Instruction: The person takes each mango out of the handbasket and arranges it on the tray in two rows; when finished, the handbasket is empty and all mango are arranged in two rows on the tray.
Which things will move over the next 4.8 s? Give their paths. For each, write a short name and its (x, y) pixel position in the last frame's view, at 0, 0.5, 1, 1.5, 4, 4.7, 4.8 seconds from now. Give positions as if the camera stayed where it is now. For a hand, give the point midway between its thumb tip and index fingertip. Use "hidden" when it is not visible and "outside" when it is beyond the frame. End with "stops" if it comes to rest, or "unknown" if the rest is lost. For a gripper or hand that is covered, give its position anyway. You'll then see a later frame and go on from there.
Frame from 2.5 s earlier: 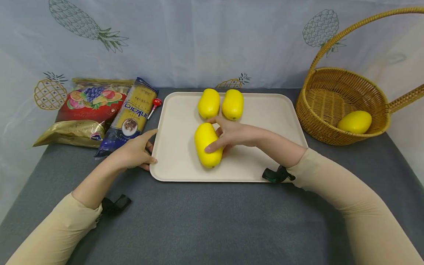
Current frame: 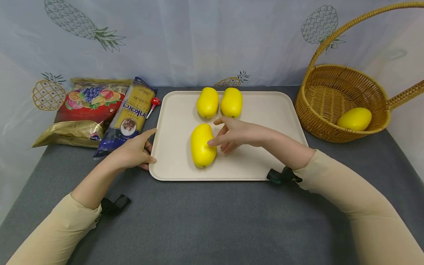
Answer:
yellow mango: (355, 120) (355, 120) (355, 120) (355, 120) (355, 120) (347, 117) (347, 117)
right hand: (212, 132) (224, 118) (244, 96) (282, 72) (351, 102) (343, 107) (343, 107)

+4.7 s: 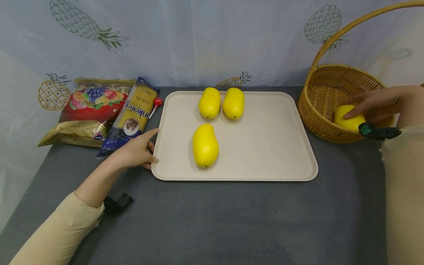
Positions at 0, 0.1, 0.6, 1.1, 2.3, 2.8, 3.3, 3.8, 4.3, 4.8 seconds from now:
yellow mango: (350, 118) (349, 118) (347, 118) hidden (292, 101) (269, 117) (258, 126) (250, 134) (246, 137) (242, 143)

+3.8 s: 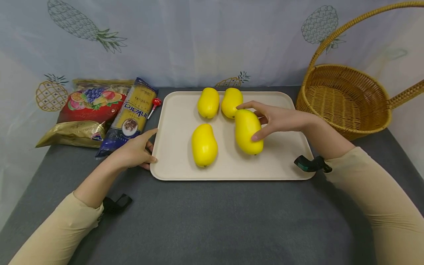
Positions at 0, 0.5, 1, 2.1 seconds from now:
yellow mango: (248, 132) (244, 137) (241, 142) (238, 144)
right hand: (245, 122) (240, 126) (236, 132) (234, 133)

